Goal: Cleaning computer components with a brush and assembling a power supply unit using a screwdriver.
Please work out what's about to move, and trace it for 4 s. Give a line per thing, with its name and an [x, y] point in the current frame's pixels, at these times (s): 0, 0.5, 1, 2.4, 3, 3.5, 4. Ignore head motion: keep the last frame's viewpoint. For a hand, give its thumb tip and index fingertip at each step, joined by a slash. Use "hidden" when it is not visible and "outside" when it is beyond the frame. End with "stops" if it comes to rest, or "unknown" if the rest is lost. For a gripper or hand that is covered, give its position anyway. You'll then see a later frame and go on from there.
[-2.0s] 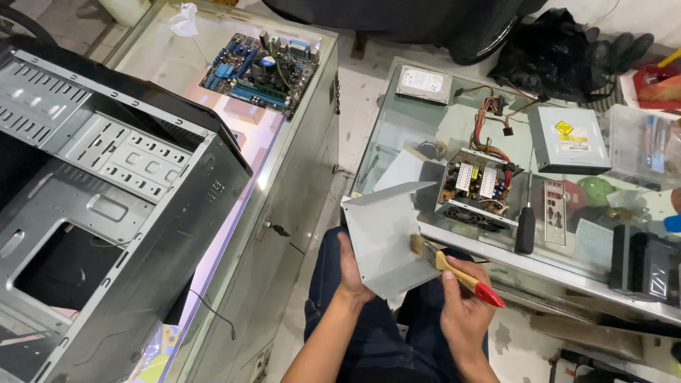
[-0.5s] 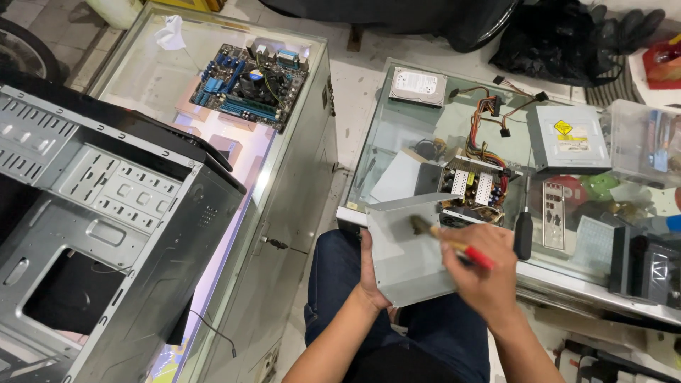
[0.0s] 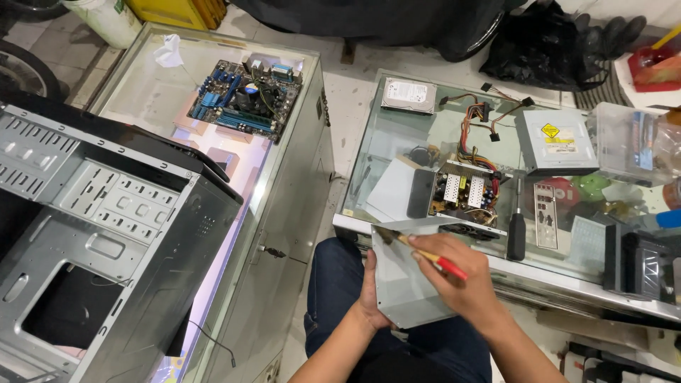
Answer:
grey metal power supply cover: [406, 274] [400, 262] [396, 262] [409, 245] [433, 262] [425, 275] [387, 265]
wooden brush with red-tipped handle: [419, 253] [422, 282] [441, 284] [521, 277] [484, 256] [514, 247] [530, 277]
left hand: [368, 248]/[426, 248] [361, 247]/[421, 239] [354, 254]/[399, 235] [362, 232]/[433, 209] [389, 250]/[467, 255] [383, 252]/[454, 248] [351, 313]/[369, 288]
right hand: [414, 258]/[411, 244] [419, 292]/[405, 277] [432, 290]/[428, 279] [513, 279]/[520, 266] [476, 263]/[467, 245] [504, 250]/[504, 237] [541, 272]/[526, 263]

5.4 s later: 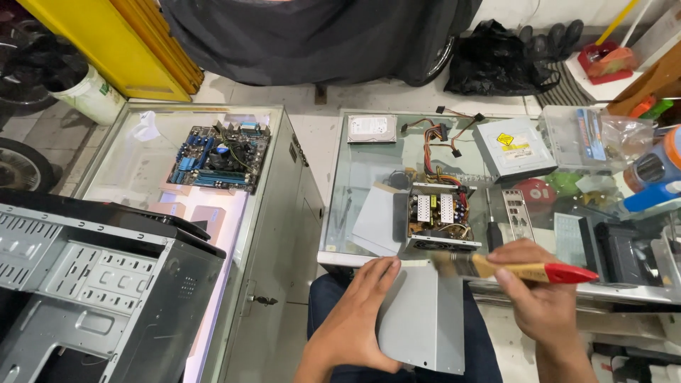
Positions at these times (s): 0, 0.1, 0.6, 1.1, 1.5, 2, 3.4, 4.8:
grey metal power supply cover: [419, 317] [419, 316] [413, 314] [387, 286] [376, 290] [379, 286] [391, 304] [390, 312]
wooden brush with red-tipped handle: [511, 270] [502, 328] [537, 261] [414, 319] [402, 317] [477, 270] [454, 292] [423, 319]
left hand: [403, 366]/[398, 262] [405, 369]/[398, 261] [392, 355]/[382, 259] [371, 335]/[397, 272] [347, 307]/[373, 278] [337, 286]/[397, 258] [347, 287]/[411, 270] [335, 289]/[394, 281]
right hand: [497, 285]/[491, 276] [496, 319]/[483, 315] [524, 264]/[521, 259] [409, 320]/[403, 315] [404, 315]/[399, 313] [457, 277]/[453, 265] [449, 303]/[438, 296] [422, 328]/[413, 319]

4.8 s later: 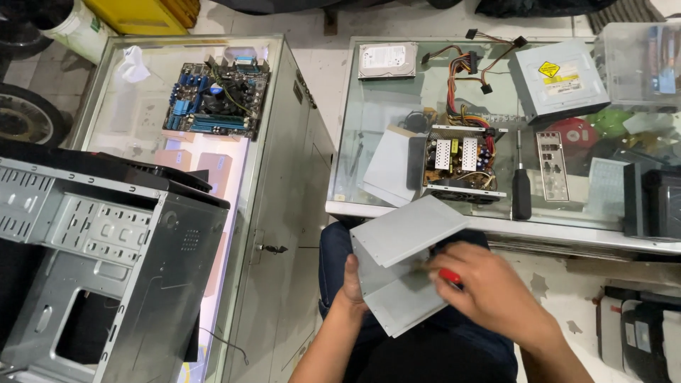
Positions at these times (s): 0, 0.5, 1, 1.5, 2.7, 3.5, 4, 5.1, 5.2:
grey metal power supply cover: [402, 264] [406, 270] [391, 252] [365, 259] [367, 234] [370, 170] stops
wooden brush with red-tipped handle: [438, 272] [439, 267] [502, 211] [460, 127] [536, 204] [587, 198] [600, 188] [482, 296] [469, 283]
metal I/O shield plate: [552, 166] [552, 166] [552, 166] [552, 166] [552, 166] [552, 166] [569, 160] [419, 234] [427, 240]
left hand: [345, 241]/[408, 231] [355, 248]/[413, 234] [346, 244]/[398, 227] [321, 253]/[370, 223] [373, 244]/[375, 235] [348, 169]/[337, 157] [334, 175]/[324, 163] [412, 238]/[406, 214] [417, 244]/[416, 221]
right hand: [436, 282]/[427, 272] [436, 274]/[423, 263] [492, 212]/[487, 207] [454, 123]/[451, 136] [523, 194]/[524, 192] [561, 200]/[581, 213] [560, 191]/[585, 203] [476, 297]/[458, 287] [454, 288]/[443, 276]

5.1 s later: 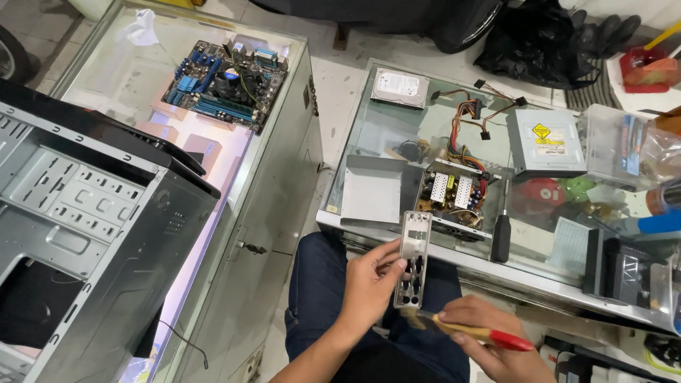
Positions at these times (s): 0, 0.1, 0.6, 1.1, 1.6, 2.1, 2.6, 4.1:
wooden brush with red-tipped handle: [466, 330] [457, 316] [471, 295] [454, 310] [474, 292] [500, 302] [437, 318] [431, 325]
metal I/O shield plate: [413, 260] [421, 267] [411, 274] [412, 274] [409, 271] [377, 252] [401, 268] [402, 274]
left hand: [405, 262]/[402, 238] [410, 269]/[411, 246] [402, 277]/[406, 252] [401, 275]/[405, 251] [401, 272]/[404, 249] [374, 240]/[391, 232] [391, 248]/[420, 270] [392, 252]/[420, 264]
right hand: [460, 330]/[443, 317] [443, 319]/[432, 305] [453, 294]/[447, 278] [445, 309]/[432, 294] [461, 293]/[454, 276] [480, 304]/[465, 292] [427, 312]/[415, 298] [419, 320]/[410, 314]

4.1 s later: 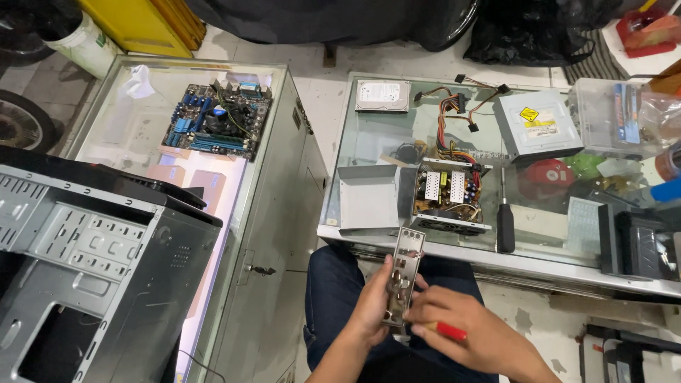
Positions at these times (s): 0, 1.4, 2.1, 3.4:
wooden brush with red-tipped handle: [431, 324] [467, 292] [470, 300] [498, 274]
metal I/O shield plate: [403, 277] [415, 281] [419, 288] [421, 293]
left hand: [390, 256]/[420, 265] [402, 260]/[431, 259] [408, 263]/[439, 274] [413, 268]/[443, 272]
right hand: [418, 321]/[409, 316] [453, 295]/[443, 290] [454, 291]/[447, 281] [481, 266]/[474, 260]

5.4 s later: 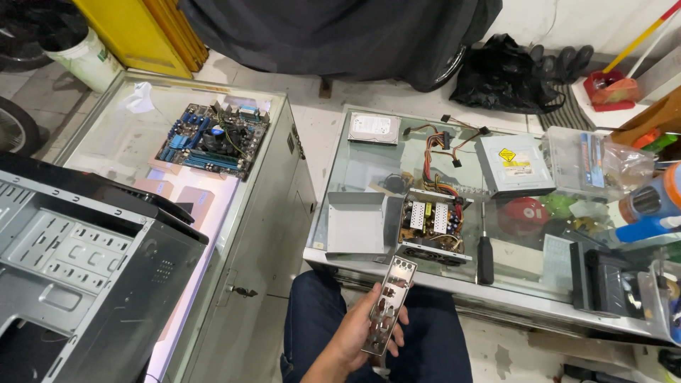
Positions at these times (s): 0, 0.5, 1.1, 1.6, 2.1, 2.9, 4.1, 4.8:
wooden brush with red-tipped handle: hidden hidden [440, 348] [462, 325] [435, 350] [422, 360] [441, 327] [440, 332]
left hand: [376, 283]/[407, 291] [374, 282]/[406, 299] [383, 293]/[411, 302] [384, 291]/[410, 307] [383, 284]/[410, 287] stops

